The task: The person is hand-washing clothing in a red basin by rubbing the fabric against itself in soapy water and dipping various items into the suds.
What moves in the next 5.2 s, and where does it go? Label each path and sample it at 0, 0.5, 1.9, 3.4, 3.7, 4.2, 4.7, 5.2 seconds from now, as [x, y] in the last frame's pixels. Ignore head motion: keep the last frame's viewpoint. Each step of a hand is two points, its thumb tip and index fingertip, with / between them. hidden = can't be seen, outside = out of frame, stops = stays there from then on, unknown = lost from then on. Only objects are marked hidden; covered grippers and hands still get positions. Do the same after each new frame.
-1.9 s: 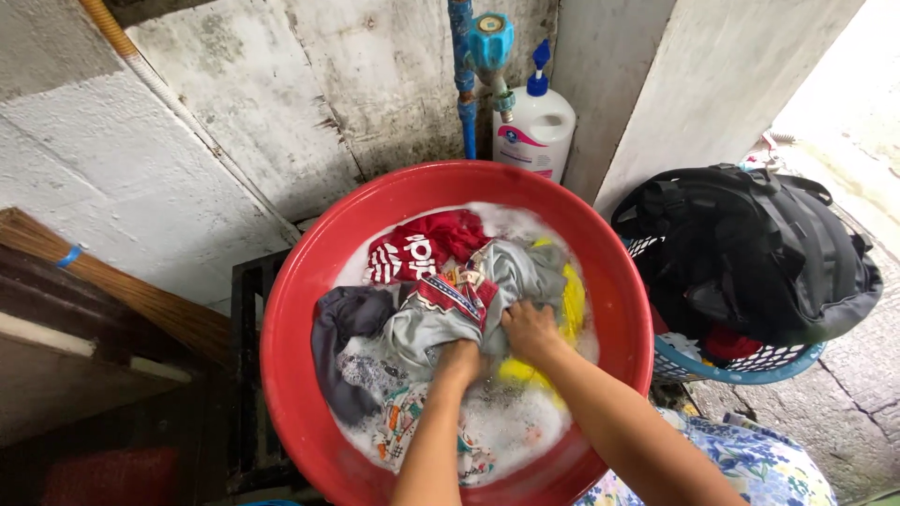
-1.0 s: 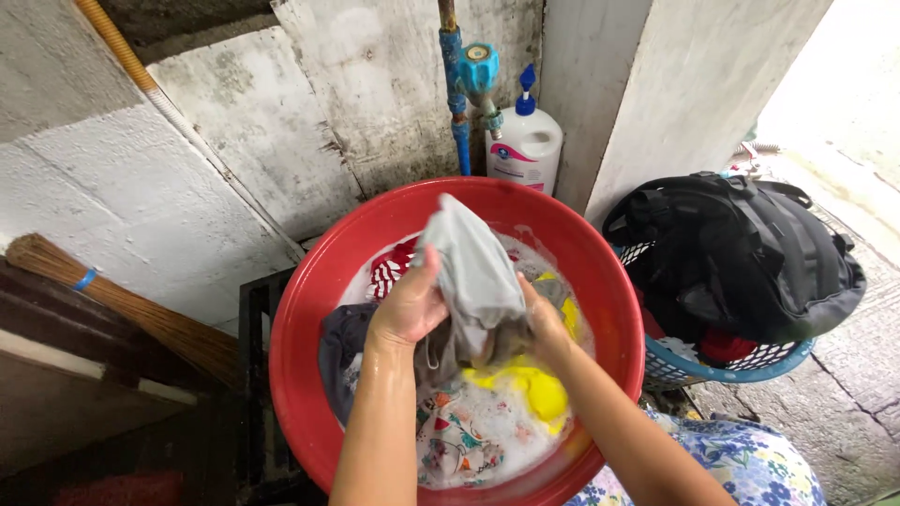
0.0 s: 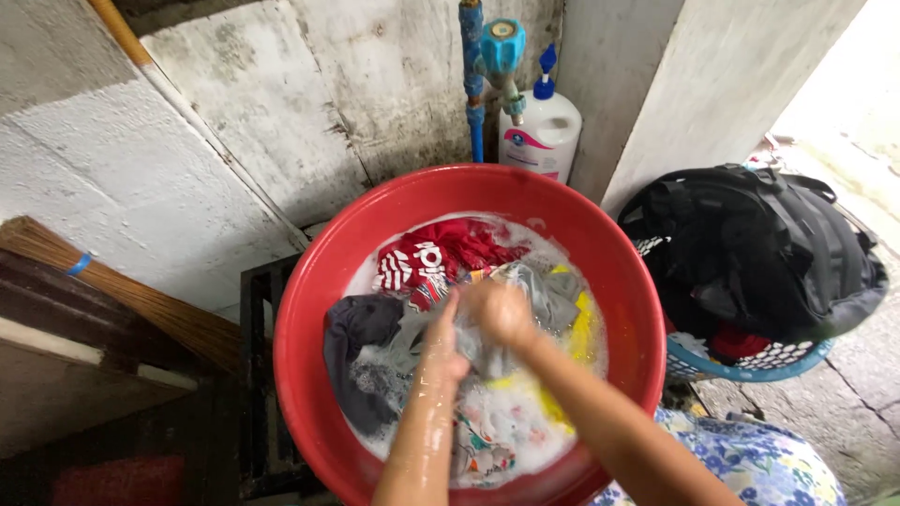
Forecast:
light grey T-shirt with red print: [485, 323] [463, 314] [488, 304] [475, 319] [471, 316] [465, 322] [458, 317] [477, 309]
left hand: [464, 298]/[473, 293] [429, 297]/[421, 272] [445, 288]/[464, 277] [370, 288]/[401, 280] [346, 291]/[387, 280] [327, 302]/[379, 284] [363, 299]/[437, 279] [345, 290]/[414, 276]
right hand: [467, 302]/[461, 294] [493, 318]/[504, 275] [536, 251]/[544, 243] [542, 253]/[545, 253] [551, 250]/[544, 245] [551, 244]/[519, 261] [482, 344]/[474, 297] [580, 228]/[580, 226]

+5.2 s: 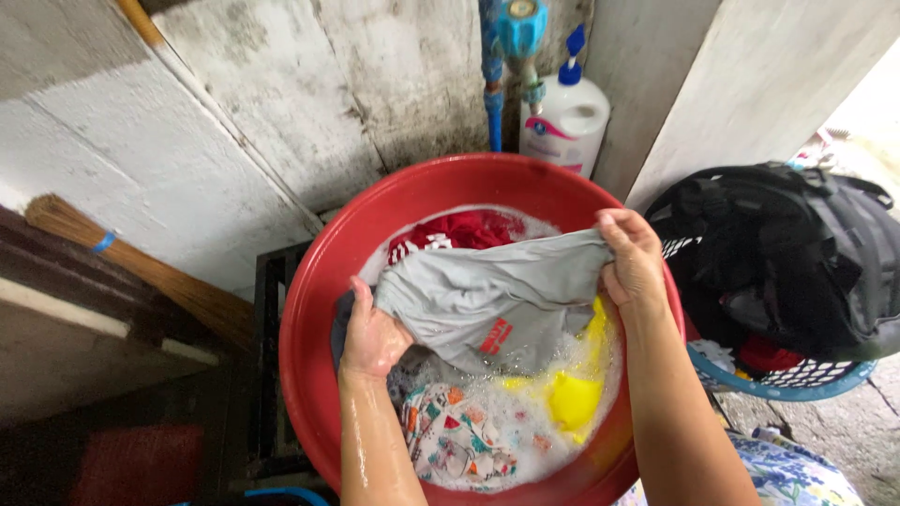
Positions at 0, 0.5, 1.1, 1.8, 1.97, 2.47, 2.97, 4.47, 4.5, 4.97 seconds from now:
light grey T-shirt with red print: [485, 302] [475, 304] [438, 319] [485, 326] [475, 311] [441, 323] [481, 308] [455, 348] [454, 348] [441, 344]
left hand: [347, 275]/[421, 263] [380, 280]/[412, 259] [287, 295]/[381, 246] [458, 286]/[483, 290] [405, 284]/[442, 283] [326, 291]/[362, 268] [442, 305]/[457, 299] [380, 314]/[340, 320] [371, 306]/[331, 310] [521, 317]/[515, 314]
right hand: [602, 221]/[603, 219] [550, 217]/[533, 171] [530, 302]/[529, 294] [471, 263]/[478, 271] [498, 237]/[516, 226] [530, 293]/[526, 285] [451, 332]/[449, 325] [538, 308]/[548, 305] [536, 317]/[545, 311] [553, 319]/[545, 302]

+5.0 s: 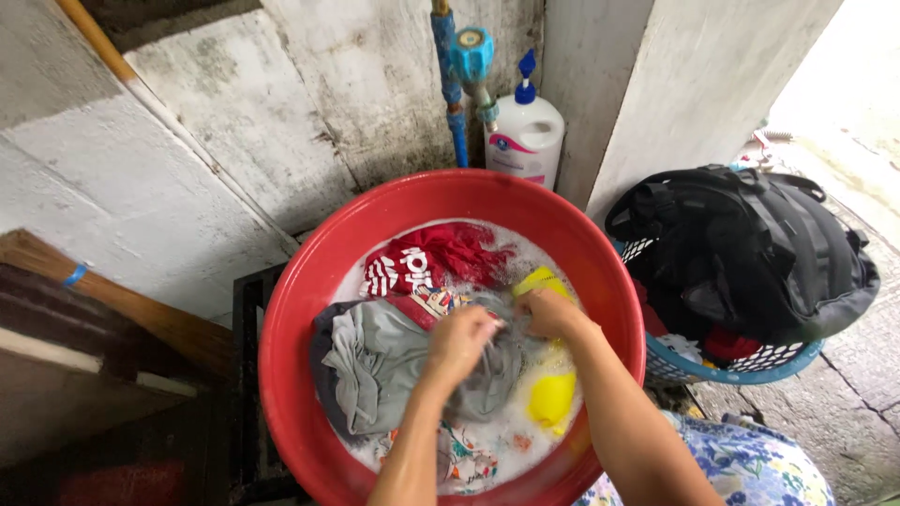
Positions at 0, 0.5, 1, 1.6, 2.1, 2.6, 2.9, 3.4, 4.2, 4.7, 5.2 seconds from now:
light grey T-shirt with red print: [418, 357] [442, 328] [429, 342] [418, 347] [453, 319] [472, 311] [442, 336] [423, 346] [446, 352] [411, 342] [425, 340]
left hand: [492, 324]/[486, 322] [331, 287]/[325, 290] [469, 332]/[475, 331] [473, 339]/[470, 335] [450, 207]/[448, 209] [394, 261]/[411, 255] [452, 302]/[474, 297] [460, 300]/[474, 298] [500, 324]/[496, 325] [250, 299]/[289, 287] [444, 303]/[459, 305]
right hand: [525, 325]/[516, 310] [549, 243]/[550, 234] [490, 367]/[502, 357] [484, 331]/[480, 329] [470, 378]/[466, 353] [580, 243]/[570, 239] [428, 335]/[444, 338] [456, 307]/[464, 310] [512, 248]/[504, 267] [489, 333]/[484, 313] [427, 329]/[437, 334]

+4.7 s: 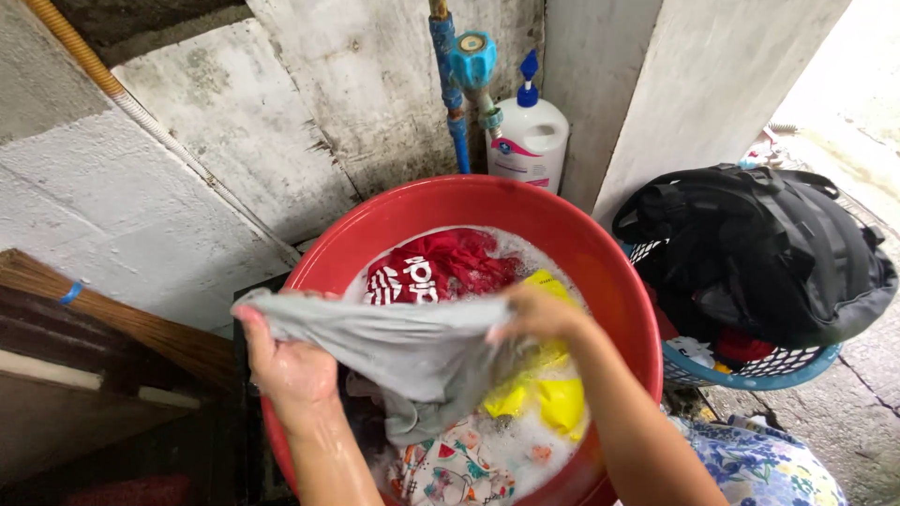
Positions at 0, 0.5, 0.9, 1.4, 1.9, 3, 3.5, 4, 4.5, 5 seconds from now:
light grey T-shirt with red print: [415, 351] [429, 347] [428, 345] [443, 346] [425, 346] [457, 322] [458, 338] [465, 348] [448, 351] [409, 355]
left hand: [247, 313]/[287, 299] [447, 308]/[462, 309] [448, 311]/[453, 301] [429, 289]/[422, 282] [452, 307]/[457, 294] [361, 295]/[391, 282] [391, 316]/[388, 308] [436, 310]/[458, 325] [497, 338]/[488, 332] [284, 318]/[311, 303]
right hand: [494, 339]/[489, 319] [431, 337]/[441, 341] [439, 361]/[434, 350] [457, 310]/[453, 297] [424, 344]/[438, 313] [525, 254]/[513, 270] [522, 265]/[509, 275] [491, 287]/[483, 304] [486, 279]/[472, 288] [465, 358]/[458, 329]

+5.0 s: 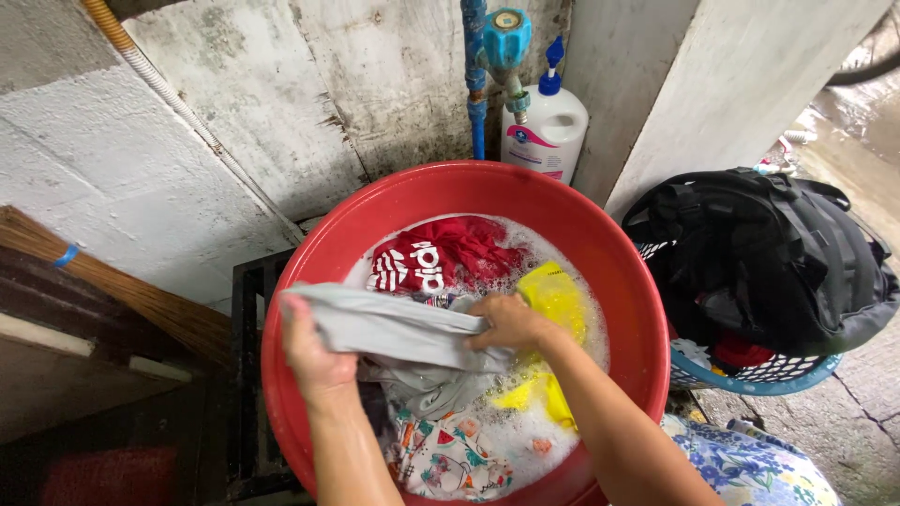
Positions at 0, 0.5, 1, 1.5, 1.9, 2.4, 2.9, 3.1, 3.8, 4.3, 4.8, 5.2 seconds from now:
light grey T-shirt with red print: [415, 342] [438, 342] [426, 346] [463, 327] [435, 358] [468, 337] [472, 325] [445, 346] [466, 331] [471, 320] [404, 329] [456, 332]
left hand: [290, 298]/[318, 284] [433, 289]/[455, 294] [450, 301]/[473, 317] [433, 282]/[461, 275] [502, 337]/[497, 330] [466, 266]/[468, 292] [425, 281]/[431, 288] [447, 301]/[466, 312] [429, 291]/[451, 291] [397, 282]/[418, 267] [265, 326]/[284, 268] [416, 285]/[433, 276]
right hand: [471, 347]/[464, 317] [445, 317]/[450, 314] [430, 342]/[434, 341] [496, 334]/[503, 336] [514, 298]/[518, 295] [478, 288]/[467, 281] [512, 250]/[504, 258] [435, 321]/[448, 333] [528, 234]/[530, 256] [535, 232]/[541, 247] [466, 349]/[465, 312] [452, 306]/[451, 287]

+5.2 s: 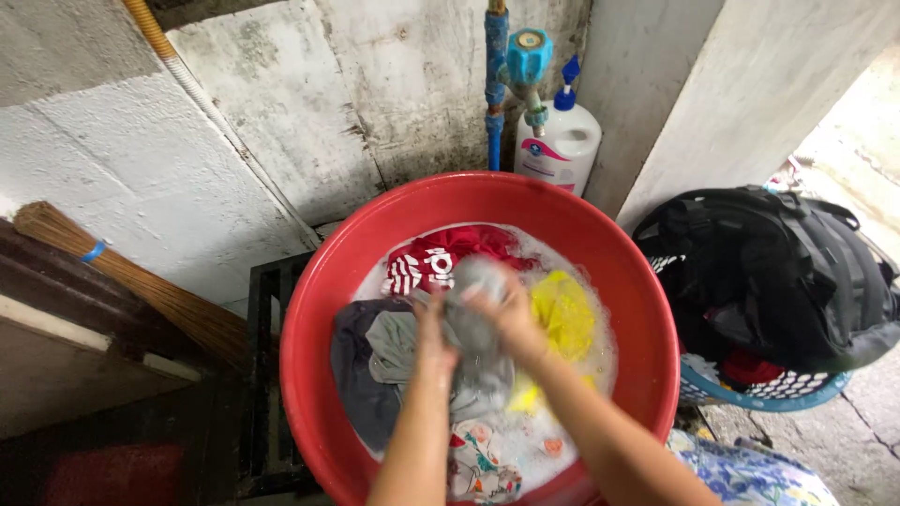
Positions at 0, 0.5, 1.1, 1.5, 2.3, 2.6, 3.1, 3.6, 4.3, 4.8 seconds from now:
light grey T-shirt with red print: [467, 335] [437, 344] [449, 317] [429, 252] [486, 341] [500, 350] [500, 332] [488, 334] [488, 343] [485, 343]
left hand: [428, 288]/[445, 280] [460, 302]/[478, 304] [435, 239]/[413, 204] [292, 97]/[245, 49] [453, 297]/[442, 276] [471, 336]/[466, 316] [477, 331]/[468, 321] [439, 288]/[453, 283] [462, 301]/[478, 301] [464, 307]/[460, 302]
right hand: [465, 308]/[465, 290] [463, 329]/[463, 323] [498, 359]/[511, 327] [552, 206]/[529, 182] [543, 303]/[536, 275] [494, 376]/[499, 330] [509, 356]/[501, 335] [468, 306]/[469, 294] [474, 297]/[486, 308] [462, 307]/[463, 290]

